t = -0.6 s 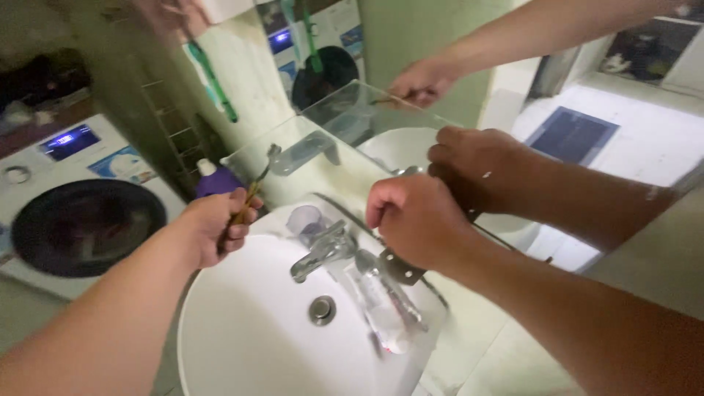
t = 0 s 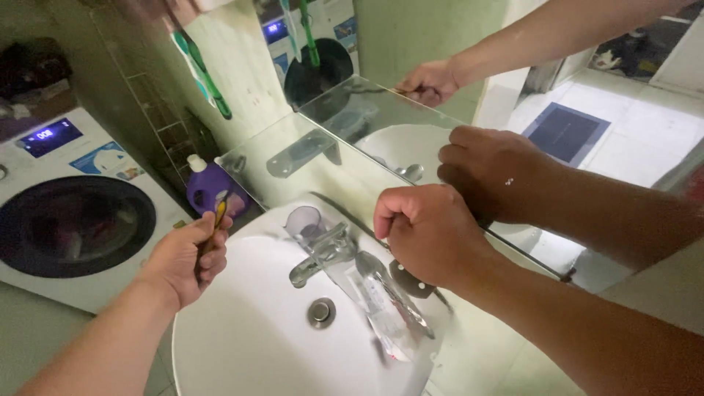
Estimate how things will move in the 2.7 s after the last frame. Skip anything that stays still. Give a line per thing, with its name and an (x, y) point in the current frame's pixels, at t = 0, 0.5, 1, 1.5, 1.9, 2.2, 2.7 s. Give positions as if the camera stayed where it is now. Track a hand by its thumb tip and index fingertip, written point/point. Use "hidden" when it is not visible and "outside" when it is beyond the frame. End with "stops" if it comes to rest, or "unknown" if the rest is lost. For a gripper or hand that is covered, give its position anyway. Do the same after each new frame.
yellow and black toothbrush: (218, 218) (231, 193) (150, 288) (168, 350) (179, 376) (229, 376) (266, 384)
left hand: (209, 213)/(223, 226) (222, 194)/(237, 205) (136, 283)/(159, 292) (154, 363)/(172, 365) (174, 391)/outside outside outside
right hand: (398, 224)/(381, 235) (378, 227)/(358, 240) (353, 225)/(338, 235) (205, 332)/(241, 276) (208, 313)/(214, 296) (264, 301)/(267, 304) (325, 346)/(313, 339)

